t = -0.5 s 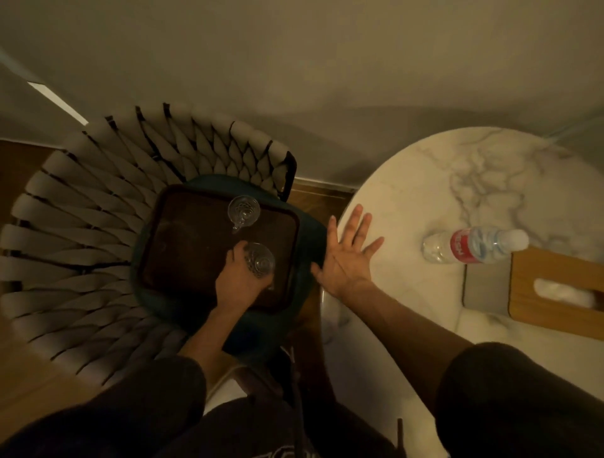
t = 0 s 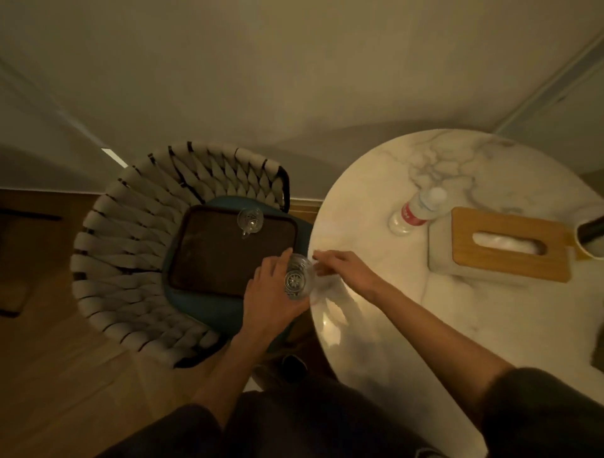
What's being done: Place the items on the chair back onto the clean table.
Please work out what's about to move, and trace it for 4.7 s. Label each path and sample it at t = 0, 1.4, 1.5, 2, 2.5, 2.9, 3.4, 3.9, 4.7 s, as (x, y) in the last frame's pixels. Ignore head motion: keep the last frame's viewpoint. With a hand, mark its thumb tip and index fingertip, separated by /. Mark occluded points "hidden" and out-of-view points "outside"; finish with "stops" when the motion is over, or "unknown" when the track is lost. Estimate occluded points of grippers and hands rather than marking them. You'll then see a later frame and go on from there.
clear glass mug: (298, 277) (446, 292) stops
clear glass mug: (250, 220) (250, 220) (250, 220) (250, 220) (250, 220) (256, 223) (261, 238) (315, 262) (510, 343)
left hand: (310, 295)/(288, 248) (464, 324)/(433, 261) (430, 316)/(412, 263) (282, 278)/(279, 262) (264, 227)/(257, 212) (262, 233)/(255, 209) (271, 248)/(256, 214) (333, 277)/(309, 231) (551, 379)/(519, 345)
right hand: (314, 255)/(310, 263) (498, 296)/(493, 317) (479, 303)/(479, 326) (310, 233)/(316, 213) (307, 226)/(316, 206) (308, 225)/(316, 207) (304, 228)/(316, 211) (317, 259)/(317, 255) (530, 347)/(520, 347)

